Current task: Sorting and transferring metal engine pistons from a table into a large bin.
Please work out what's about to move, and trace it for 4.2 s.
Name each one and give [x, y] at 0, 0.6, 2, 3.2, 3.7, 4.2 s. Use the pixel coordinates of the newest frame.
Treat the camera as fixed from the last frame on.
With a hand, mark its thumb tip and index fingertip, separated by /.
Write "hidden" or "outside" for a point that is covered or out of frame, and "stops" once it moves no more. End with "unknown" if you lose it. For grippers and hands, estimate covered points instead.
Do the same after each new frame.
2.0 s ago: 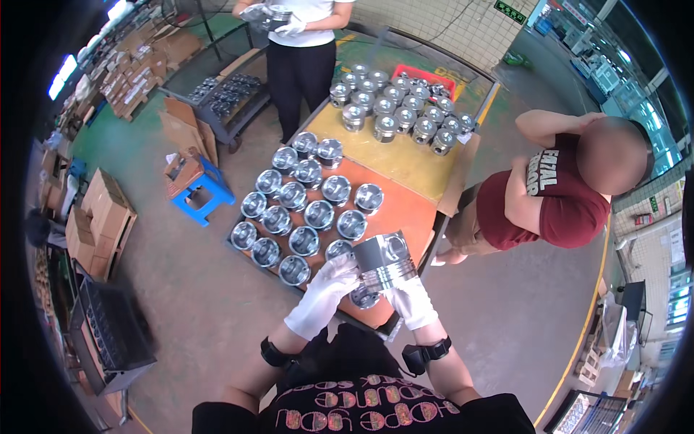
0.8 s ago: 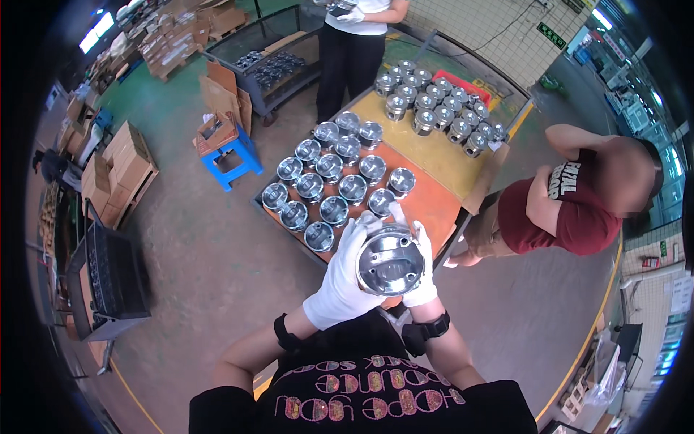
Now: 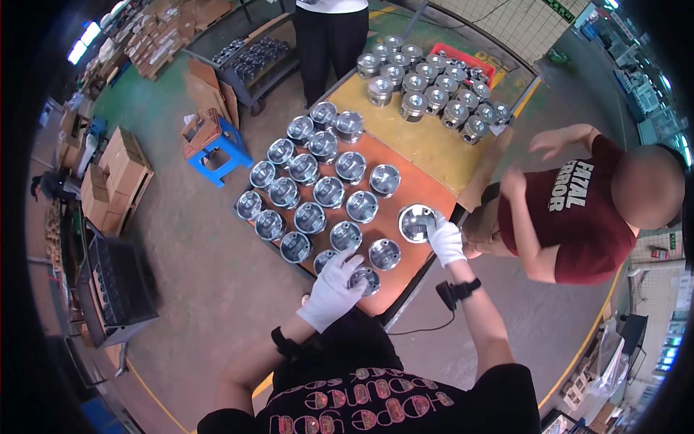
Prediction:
silver metal piston: [416, 224] [401, 222] stops
silver metal piston: [474, 129] [474, 129] [379, 267] [340, 239] [321, 257] [364, 273]
left hand: [362, 280]/[360, 259] [345, 271]/[344, 256] [358, 258]/[365, 253] [282, 261]/[291, 232] [299, 258]/[315, 238] [358, 313]/[316, 257]
right hand: [430, 219]/[431, 214] [425, 177]/[430, 177] [390, 268]/[399, 235] [340, 267]/[351, 221] [324, 295]/[344, 248] [389, 253]/[374, 234]

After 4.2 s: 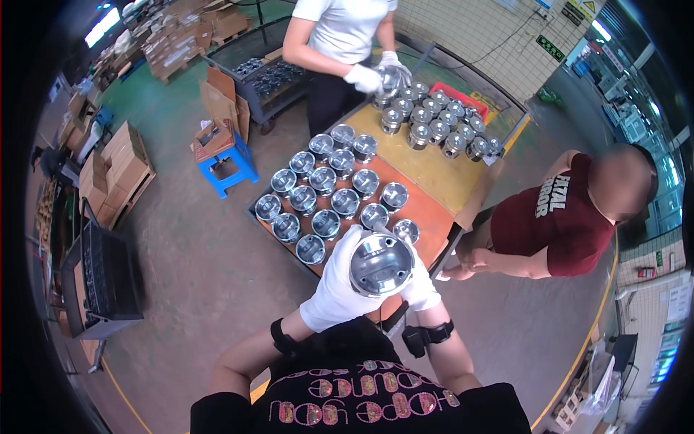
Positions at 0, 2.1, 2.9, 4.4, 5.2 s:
silver metal piston: [381, 265] [420, 208] stops
left hand: [384, 290]/[357, 230] [381, 271]/[384, 268] [379, 298]/[379, 296] [236, 351]/[236, 351] [190, 329]/[192, 334]
right hand: [405, 243]/[391, 230] [410, 232]/[409, 228] [389, 266]/[396, 269] [295, 285]/[294, 281] [194, 169]/[198, 158]

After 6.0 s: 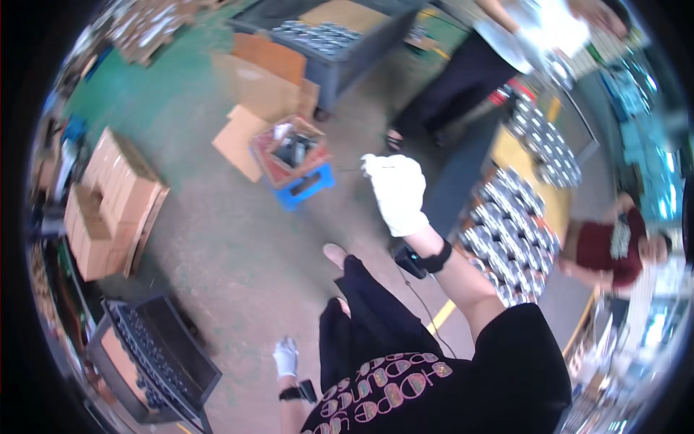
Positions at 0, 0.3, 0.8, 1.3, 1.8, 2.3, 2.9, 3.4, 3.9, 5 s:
thin metal rod tool: [367, 168] [544, 278] [529, 272] [517, 270] [507, 260] [500, 249] [496, 276] [479, 268] hidden [527, 305]
left hand: [295, 339]/[292, 337] [287, 335]/[285, 331] [320, 348]/[320, 345] [361, 368]/[358, 364] [344, 376]/[344, 375] [365, 387]/[364, 384] [376, 386]/[373, 384] [364, 379]/[363, 380] [378, 372]/[379, 370] [386, 365]/[383, 366]
right hand: [382, 170]/[381, 169] [540, 274]/[534, 276] [525, 274]/[524, 280] [514, 269]/[516, 267] [501, 260]/[504, 264] [493, 254]/[498, 257] [497, 277]/[495, 277] [477, 275]/[477, 276] [475, 280]/[473, 279] [526, 312]/[523, 308]

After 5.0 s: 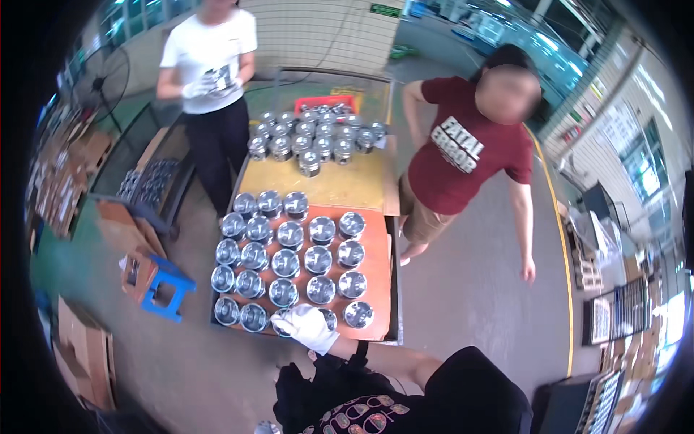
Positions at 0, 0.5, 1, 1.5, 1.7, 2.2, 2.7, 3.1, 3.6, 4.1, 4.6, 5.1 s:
thin metal rod tool: [282, 316] [295, 320] [323, 300] [274, 293] [268, 300] [245, 289] [255, 299] [265, 315] [312, 296] [294, 302] [317, 307] hidden
left hand: [271, 419]/[271, 421] [255, 401]/[259, 404] [255, 411]/[256, 412] [271, 419]/[274, 418] [277, 420]/[282, 419] [283, 431]/[288, 430] [269, 427]/[272, 426] [263, 422]/[268, 421] [257, 423]/[262, 422] [246, 420]/[250, 420] [243, 419]/[247, 420] [241, 422]/[246, 422]
right hand: [281, 324]/[280, 322] [288, 326]/[295, 323] [315, 315]/[310, 303] [265, 297]/[276, 297] [260, 304]/[273, 301] [237, 294]/[250, 294] [249, 303]/[261, 302] [257, 320]/[269, 316] [307, 301]/[306, 295] [289, 305]/[298, 305] [313, 310]/[320, 307] [308, 319]/[310, 317]

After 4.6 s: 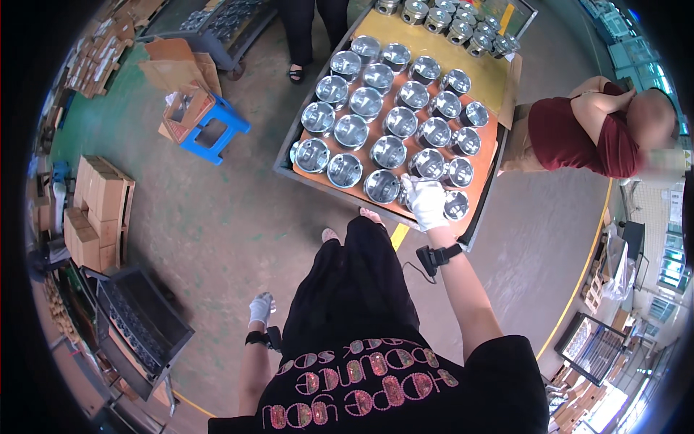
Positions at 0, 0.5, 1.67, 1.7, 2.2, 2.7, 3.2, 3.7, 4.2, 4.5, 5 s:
thin metal rod tool: [414, 181] hidden [451, 197] [454, 197] [469, 183] [447, 148] [462, 146] [457, 156] [426, 185] [453, 181] [444, 200]
left hand: [268, 293]/[270, 293] [264, 296]/[270, 297] [235, 296]/[232, 293] [240, 296]/[237, 292] [267, 293]/[263, 286] [317, 281]/[318, 284] [329, 319]/[332, 321] [322, 297]/[321, 297] [338, 312]/[333, 309] [337, 310]/[331, 308] [340, 300]/[336, 300]
right hand: [410, 183]/[416, 182] [398, 191]/[398, 189] [440, 191]/[442, 199] [445, 190]/[446, 198] [460, 185]/[460, 185] [445, 147]/[448, 153] [459, 148]/[463, 149] [452, 157]/[455, 159] [421, 185]/[420, 183] [445, 180]/[444, 177] [437, 199]/[441, 201]

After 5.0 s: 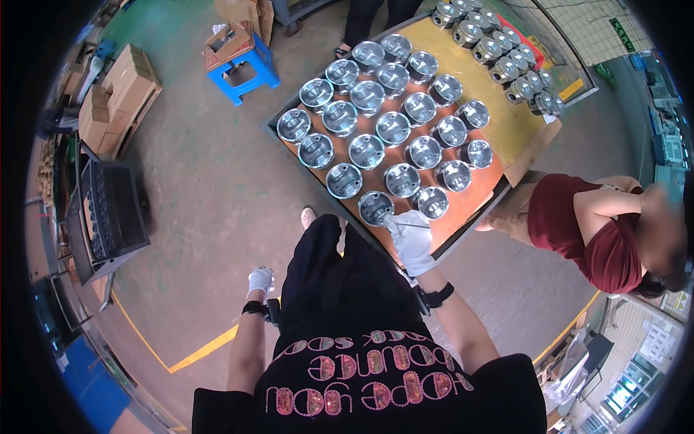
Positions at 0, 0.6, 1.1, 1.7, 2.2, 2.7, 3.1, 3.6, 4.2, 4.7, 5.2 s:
thin metal rod tool: [397, 222] [454, 232] [434, 233] [434, 252] [420, 253] [463, 225] [460, 208] [461, 190] [458, 222] [456, 213] [435, 181]
left hand: [276, 275]/[274, 273] [261, 277]/[262, 277] [262, 269]/[263, 266] [261, 275]/[262, 274] [269, 268]/[268, 270] [264, 269]/[263, 268] [262, 264]/[264, 265] [266, 268]/[267, 267] [267, 262]/[268, 264] [260, 270]/[260, 266] [271, 282]/[268, 275]
right hand: [390, 218]/[393, 222] [442, 229]/[442, 229] [427, 230]/[428, 232] [428, 246]/[430, 250] [413, 247]/[415, 247] [460, 219]/[458, 227] [453, 203]/[453, 209] [452, 187]/[460, 194] [449, 215]/[451, 221] [443, 208]/[447, 214] [427, 177]/[438, 187]

